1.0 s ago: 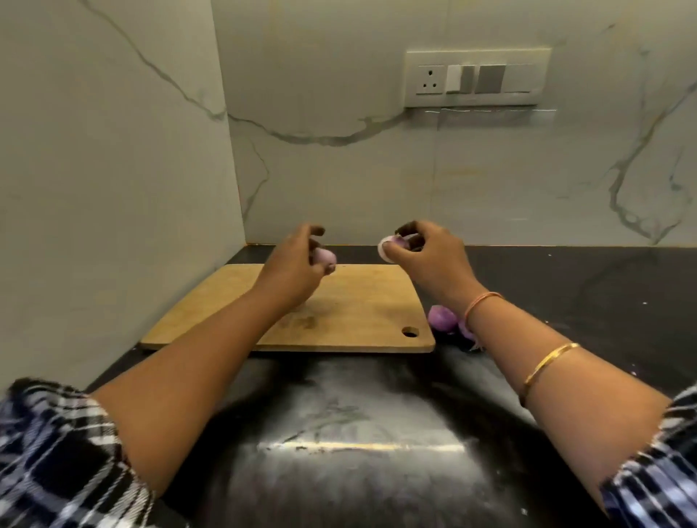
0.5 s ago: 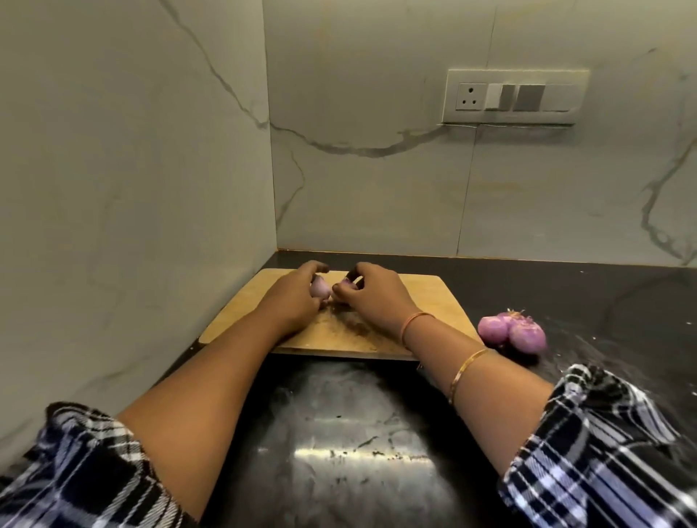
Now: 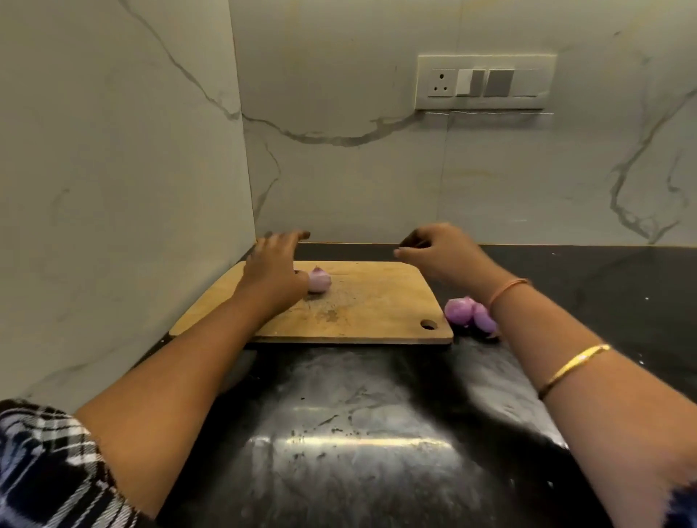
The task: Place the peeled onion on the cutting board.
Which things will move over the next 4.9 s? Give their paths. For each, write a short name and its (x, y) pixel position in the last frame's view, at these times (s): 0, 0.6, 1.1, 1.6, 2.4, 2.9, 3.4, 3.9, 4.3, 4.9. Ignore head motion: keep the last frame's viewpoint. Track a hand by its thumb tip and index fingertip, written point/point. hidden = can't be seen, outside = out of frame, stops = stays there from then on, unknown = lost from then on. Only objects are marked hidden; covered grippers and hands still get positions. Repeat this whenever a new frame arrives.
small purple peeled onion: (458, 311) (459, 307) (385, 272) (276, 288) (271, 296) stops
purple peeled onion with tuft: (472, 306) (461, 281) (453, 262) (311, 289) (309, 296) stops
large purple peeled onion: (486, 319) (486, 319) (486, 319) (486, 319) hidden hidden (414, 282) (283, 298) (285, 300) (284, 306)
left hand: (313, 265)/(306, 229) (460, 306)/(456, 291) (388, 272)/(381, 251) (286, 294)/(276, 278) (268, 291)/(267, 260) (249, 294)/(259, 269) (250, 294)/(262, 272) (246, 297)/(263, 271) (274, 292)/(270, 270) (262, 300)/(269, 272)
right hand: (390, 248)/(394, 250) (463, 292)/(475, 300) (443, 253)/(451, 238) (299, 281)/(312, 276) (382, 271)/(385, 271) (473, 314)/(467, 301) (396, 287)/(409, 266) (276, 299)/(270, 276) (275, 301)/(276, 277) (269, 311)/(286, 277)

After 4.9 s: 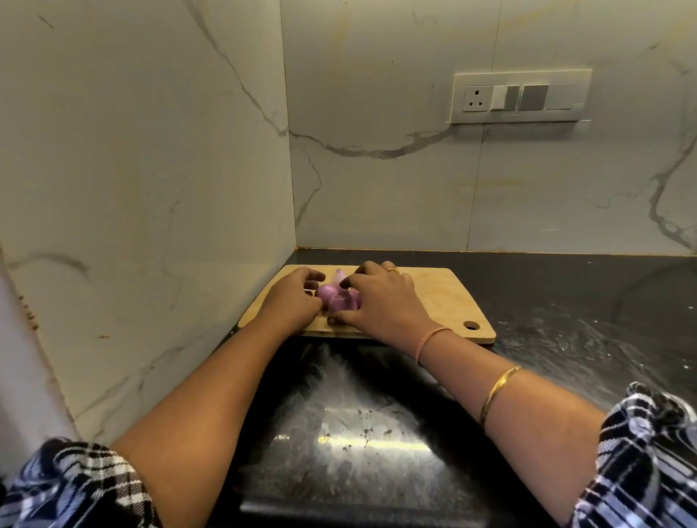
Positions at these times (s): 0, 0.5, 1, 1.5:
left hand: (317, 299)/(322, 274) (319, 301)/(323, 274) (321, 305)/(324, 270) (299, 273)/(306, 250)
right hand: (328, 308)/(340, 279) (328, 309)/(340, 279) (328, 316)/(339, 276) (346, 270)/(354, 262)

